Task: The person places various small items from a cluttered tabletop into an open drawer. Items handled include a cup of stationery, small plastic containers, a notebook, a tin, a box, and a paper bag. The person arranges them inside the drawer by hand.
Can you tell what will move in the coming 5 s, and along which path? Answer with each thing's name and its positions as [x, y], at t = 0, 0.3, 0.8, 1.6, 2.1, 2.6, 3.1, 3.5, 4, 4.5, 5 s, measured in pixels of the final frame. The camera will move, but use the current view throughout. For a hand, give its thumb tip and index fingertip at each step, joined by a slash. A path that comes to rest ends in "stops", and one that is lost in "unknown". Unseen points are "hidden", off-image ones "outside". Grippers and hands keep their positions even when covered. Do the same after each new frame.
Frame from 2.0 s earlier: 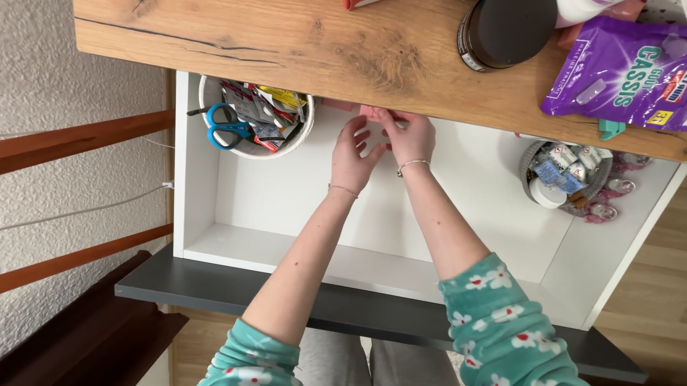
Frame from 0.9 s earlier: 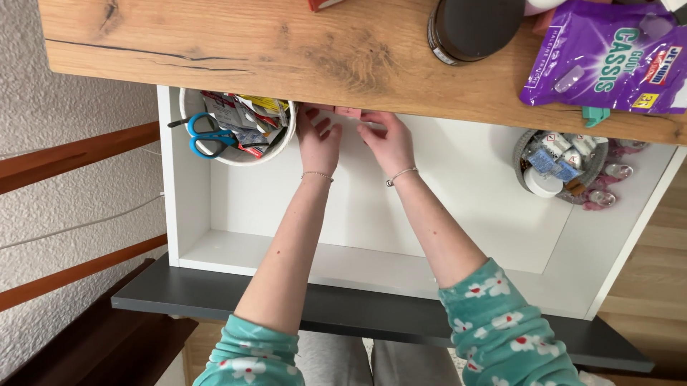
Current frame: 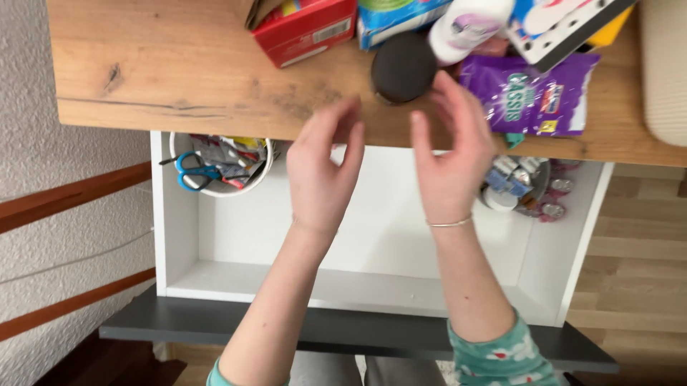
dark jar with black lid: [404, 68] [393, 94] [435, 195] [456, 167] stops
white and pink roll-on deodorant: [468, 27] [468, 27] [468, 27] [468, 27] [468, 27] [455, 43] [469, 209] [459, 174] [456, 153] [481, 160] [481, 160]
left hand: [357, 123]/[358, 101] [397, 126]/[370, 74] [437, 215]/[426, 168] [452, 184]/[445, 151] [436, 162]/[448, 142] [432, 72]/[442, 10] [440, 211]/[456, 193] [432, 181]/[434, 159] [442, 152]/[436, 141] [438, 165]/[432, 150] [474, 91]/[442, 62]
right hand: [420, 112]/[440, 75] [409, 137]/[428, 97] [455, 232]/[458, 205] [470, 222]/[465, 209] [564, 146]/[576, 132] [449, 56]/[468, 8] [454, 215]/[460, 200] [458, 187]/[460, 168] [495, 179]/[502, 159] [502, 185]/[504, 168] [545, 121]/[528, 105]

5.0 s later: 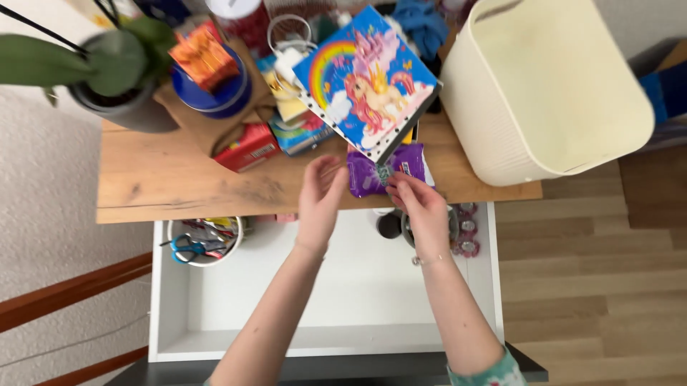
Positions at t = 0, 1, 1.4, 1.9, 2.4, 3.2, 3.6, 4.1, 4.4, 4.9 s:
blue unicorn napkin: [365, 81] [337, 243] [353, 232] [253, 243] [314, 239] hidden hidden hidden hidden hidden
polka-dot panda napkin: [384, 145] [326, 304] [261, 258] [337, 300] [321, 305] [311, 306] [305, 311] [305, 312] [297, 302] [258, 291]
left hand: [345, 171]/[331, 157] [320, 241]/[321, 241] [261, 250]/[268, 243] [269, 257]/[297, 250] [264, 281]/[268, 266] [286, 298]/[270, 266] [271, 307]/[265, 291] [261, 304]/[269, 284] [263, 280]/[264, 272] [233, 301]/[222, 286]
right hand: [400, 182]/[395, 174] [387, 232]/[374, 227] [385, 248]/[385, 249] [367, 270]/[363, 258] [376, 296]/[363, 265] [348, 294]/[350, 276] [341, 295]/[343, 280] [346, 285]/[350, 275] [341, 280]/[345, 268] [289, 290]/[298, 284]

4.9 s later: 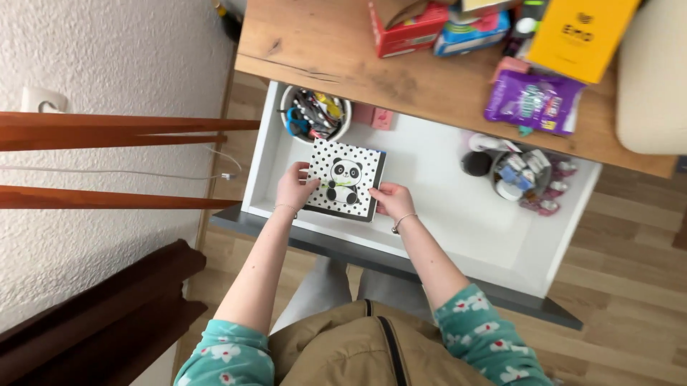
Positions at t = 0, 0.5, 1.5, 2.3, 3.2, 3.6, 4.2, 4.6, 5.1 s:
polka-dot panda napkin: [343, 180] [317, 177] [307, 177] stops
small shiny orange gift box: outside outside outside outside [472, 79] [433, 177] [402, 140] [399, 139] [404, 128]
left hand: [318, 182]/[308, 167] [292, 190]/[291, 177] [298, 199]/[294, 195] [380, 117]/[392, 110] [450, 107]/[474, 42] [415, 190]/[436, 160] [384, 143]/[355, 117] [381, 145]/[358, 123] [399, 150]/[404, 140]
right hand: [367, 189]/[372, 187] [335, 189]/[343, 187] [332, 193]/[339, 193] [387, 147]/[383, 134] [436, 150]/[435, 135] [440, 179]/[439, 172] [410, 134]/[416, 137] [406, 133]/[414, 135] [408, 151]/[408, 146]

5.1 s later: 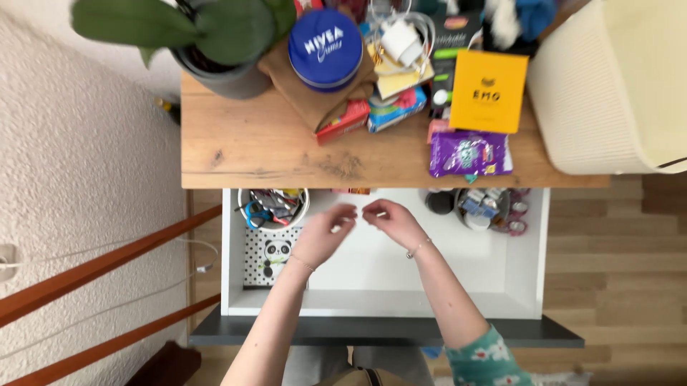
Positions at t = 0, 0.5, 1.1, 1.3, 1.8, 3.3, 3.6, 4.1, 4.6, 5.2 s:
blue Nivea tin: [324, 49] [319, 50] [316, 200] [327, 239] [353, 244] [407, 198] stops
yellow EMO packet: [488, 92] [488, 92] [488, 92] [488, 92] [488, 92] [488, 92] [475, 99] [427, 162] [315, 250] [271, 269]
left hand: [353, 223]/[357, 210] [282, 159]/[287, 129] [308, 204]/[302, 182] [321, 251]/[314, 224] [341, 254]/[332, 241] [377, 196]/[385, 189] [402, 185]/[410, 178] [411, 180]/[405, 170] [301, 254]/[297, 248] [245, 302]/[248, 303]
right hand: [364, 216]/[365, 209] [300, 93]/outside [303, 230]/[335, 170] [329, 253]/[348, 216] [360, 246]/[363, 239] [440, 192]/[437, 180] [483, 132]/[474, 135] [448, 190]/[449, 191] [338, 261]/[341, 254] [291, 274]/[295, 269]

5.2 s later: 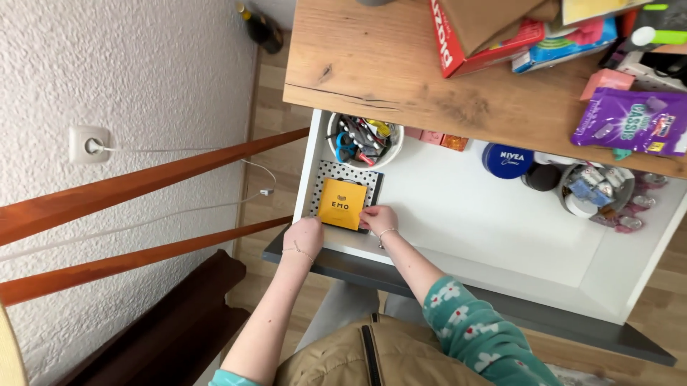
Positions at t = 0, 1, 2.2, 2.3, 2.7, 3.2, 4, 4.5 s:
black and green face mask sachet: [660, 21] [660, 21] outside outside [496, 183] [358, 201] [331, 193] [328, 188]
left hand: [313, 229]/[315, 231] [363, 217]/[355, 222] [632, 72]/[619, 70] [633, 105]/[625, 102] [474, 185]/[471, 186] [324, 211]/[321, 202] [312, 222]/[311, 215] [346, 211]/[344, 198]
right hand: [358, 214]/[362, 209] [393, 192]/[393, 190] outside outside [517, 197]/[516, 190] [371, 201]/[375, 194] [339, 194]/[347, 192] [362, 187]/[363, 183]

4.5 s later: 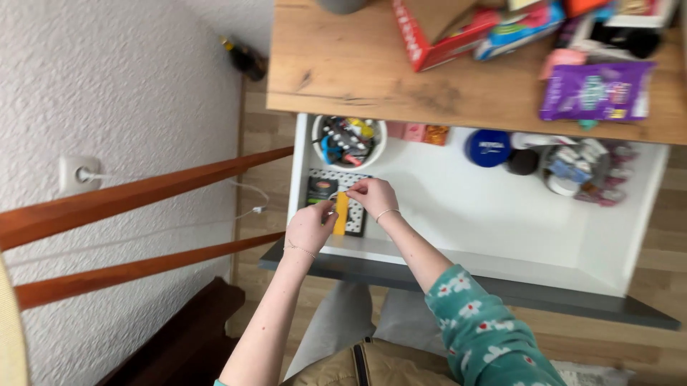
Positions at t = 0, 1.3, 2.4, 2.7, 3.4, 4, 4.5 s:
purple cassis gum bag: [596, 91] [604, 124] [329, 207] [320, 209] [328, 206] stops
small pink cube box with bow: [565, 61] [565, 61] [565, 61] [565, 61] [565, 61] [568, 68] [539, 136]
left hand: [335, 217]/[332, 206] [575, 132]/[581, 119] [312, 233]/[311, 225] [306, 228]/[305, 220] [404, 182]/[409, 170] [546, 79]/[531, 67] [522, 149]/[509, 135]
right hand: [349, 194]/[350, 191] [625, 131]/[639, 118] [339, 206]/[342, 203] [329, 210]/[333, 208] [419, 181]/[414, 177] [566, 96]/[580, 73] [545, 154]/[554, 140]

